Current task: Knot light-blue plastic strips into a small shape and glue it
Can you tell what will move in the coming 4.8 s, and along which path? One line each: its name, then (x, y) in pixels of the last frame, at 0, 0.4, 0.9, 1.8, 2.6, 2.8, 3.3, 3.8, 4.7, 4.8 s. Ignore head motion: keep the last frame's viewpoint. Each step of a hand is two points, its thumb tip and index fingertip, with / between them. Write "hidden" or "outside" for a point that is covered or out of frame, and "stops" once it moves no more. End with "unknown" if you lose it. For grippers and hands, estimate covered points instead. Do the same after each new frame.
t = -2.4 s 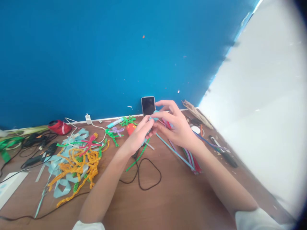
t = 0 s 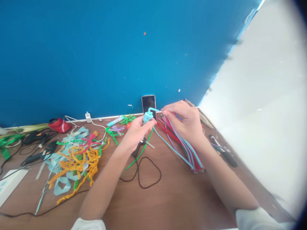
left hand: (156, 121)/(154, 124) (156, 121)/(153, 123) (158, 119)/(153, 123) (161, 124)/(156, 125) (154, 118)/(152, 123) (154, 117)/(152, 123) (154, 117)/(152, 123) (152, 115)/(147, 115) (155, 118)/(153, 119) (154, 116)/(151, 118)
right hand: (165, 112)/(163, 117) (162, 113)/(167, 124) (161, 121)/(155, 112) (162, 121)/(159, 116) (164, 118)/(160, 109) (159, 119)/(156, 118) (160, 117)/(162, 126) (160, 116)/(158, 116) (162, 115)/(158, 115) (162, 114)/(159, 114)

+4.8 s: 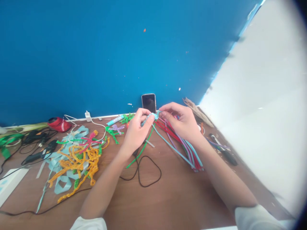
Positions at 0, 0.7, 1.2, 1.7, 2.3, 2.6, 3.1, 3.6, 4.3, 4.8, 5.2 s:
light-blue coiled strip craft: (154, 116) (152, 118) (156, 120) (156, 120) (155, 120) (156, 120) (155, 120) (152, 117) (151, 117) (150, 115) (147, 116)
left hand: (154, 115)/(151, 117) (148, 117)/(151, 120) (155, 118)/(154, 121) (157, 118)/(156, 122) (154, 117)/(156, 121) (155, 116)/(158, 120) (157, 123)/(156, 128) (153, 115)/(154, 117) (154, 119)/(158, 114) (152, 116)/(154, 114) (149, 114)/(151, 116)
right hand: (163, 113)/(159, 113) (159, 119)/(156, 118) (160, 119)/(160, 122) (160, 117)/(160, 120) (159, 116)/(162, 120) (159, 117)/(162, 121) (158, 119)/(160, 123) (153, 119)/(155, 124) (158, 117)/(155, 121) (156, 118)/(155, 121) (153, 120)/(152, 122)

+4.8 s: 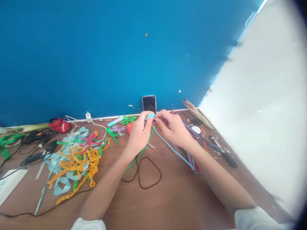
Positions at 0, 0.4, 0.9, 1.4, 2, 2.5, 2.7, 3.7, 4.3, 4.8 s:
light-blue coiled strip craft: (151, 117) (148, 118) (138, 112) (143, 120) (93, 111) (101, 108) (102, 109) (128, 115) (128, 117) (131, 114)
black hot glue gun: (138, 153) (138, 153) (139, 142) (143, 141) (147, 112) (141, 116) (142, 117) (163, 105) (162, 110) (159, 111)
red paper cup: (130, 128) (130, 128) hidden hidden (133, 118) (137, 125) (135, 127) stops
left hand: (153, 117)/(154, 115) (150, 115)/(152, 117) (137, 109)/(139, 108) (140, 116)/(145, 116) (87, 107)/(95, 104) (99, 103)/(103, 102) (100, 103)/(105, 103) (129, 115)/(132, 122) (127, 112)/(130, 125) (130, 112)/(133, 119)
right hand: (157, 119)/(156, 122) (154, 122)/(153, 124) (135, 149)/(134, 147) (139, 140)/(139, 141) (156, 122)/(162, 118) (155, 126)/(150, 117) (155, 127)/(151, 119) (159, 117)/(159, 118) (155, 122)/(155, 120) (153, 124)/(154, 119)

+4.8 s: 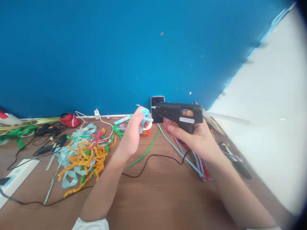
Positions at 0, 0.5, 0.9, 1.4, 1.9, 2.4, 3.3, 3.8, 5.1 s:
black hot glue gun: (182, 115) (183, 115) (183, 118) (182, 120) stops
left hand: (144, 112)/(146, 120) (147, 115)/(146, 121) (144, 116)/(146, 122) (144, 115)/(150, 121) (144, 114)/(146, 116) (143, 114)/(146, 116) (144, 114)/(144, 113) (145, 114)/(144, 113) (140, 105)/(150, 109)

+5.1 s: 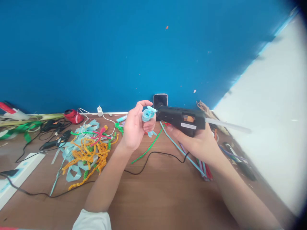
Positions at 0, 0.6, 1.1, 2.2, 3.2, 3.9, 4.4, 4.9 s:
light-blue coiled strip craft: (148, 114) (126, 106) (116, 105) (154, 116) (159, 119) (164, 117) (166, 119) (167, 120)
black hot glue gun: (183, 119) (170, 117) (155, 125) (156, 143) stops
left hand: (141, 103)/(151, 107) (115, 94)/(131, 101) (110, 94)/(121, 100) (151, 119)/(155, 109) (158, 118)/(153, 127) (159, 119)/(156, 127) (161, 118)/(159, 128) (164, 118)/(156, 129)
right hand: (169, 128)/(167, 122) (165, 124)/(162, 119) (154, 127)/(154, 122) (169, 115)/(167, 124) (172, 119)/(173, 127) (177, 116)/(180, 127) (174, 120)/(178, 130) (173, 121)/(178, 132)

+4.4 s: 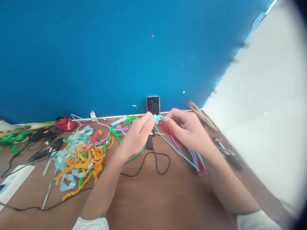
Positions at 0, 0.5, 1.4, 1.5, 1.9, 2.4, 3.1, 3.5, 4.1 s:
light-blue coiled strip craft: (157, 119) (158, 120) (156, 120) (156, 120) (154, 118) (147, 119) (149, 116) (149, 116) (153, 120)
left hand: (152, 118)/(151, 128) (155, 118)/(149, 129) (154, 120)/(151, 130) (154, 118)/(152, 129) (151, 117)/(152, 127) (153, 115)/(145, 128) (144, 113)/(141, 126) (144, 113)/(144, 125) (154, 121)/(150, 129)
right hand: (164, 119)/(168, 128) (163, 120)/(169, 130) (160, 124)/(166, 132) (159, 125)/(165, 133) (154, 127)/(158, 134) (154, 126)/(161, 137) (159, 125)/(164, 136) (158, 123)/(158, 119) (164, 119)/(159, 121)

